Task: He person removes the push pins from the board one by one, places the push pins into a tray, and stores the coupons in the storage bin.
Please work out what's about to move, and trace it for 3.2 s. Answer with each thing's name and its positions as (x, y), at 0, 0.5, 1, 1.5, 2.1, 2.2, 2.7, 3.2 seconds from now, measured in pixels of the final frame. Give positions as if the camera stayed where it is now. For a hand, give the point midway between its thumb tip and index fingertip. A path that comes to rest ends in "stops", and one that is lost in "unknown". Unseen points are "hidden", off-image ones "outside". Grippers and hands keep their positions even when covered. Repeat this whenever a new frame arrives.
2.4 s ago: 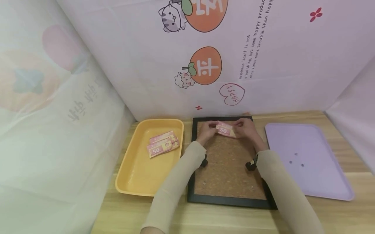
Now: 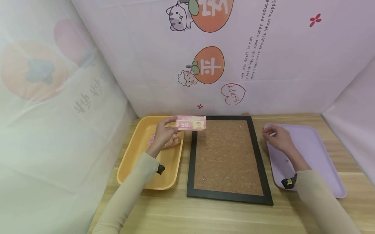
pink 50 coupon: (191, 123) (179, 128) (167, 133) (164, 139) (163, 143) (163, 143) (164, 145) (164, 148)
small metal push pin: (263, 133) (273, 138) (285, 142) (293, 146) (294, 149) stops
left hand: (182, 123) (170, 127) (158, 134) (155, 136) (155, 143) (155, 144) (157, 147) (158, 150)
right hand: (267, 133) (277, 138) (289, 142) (298, 146) (299, 149) stops

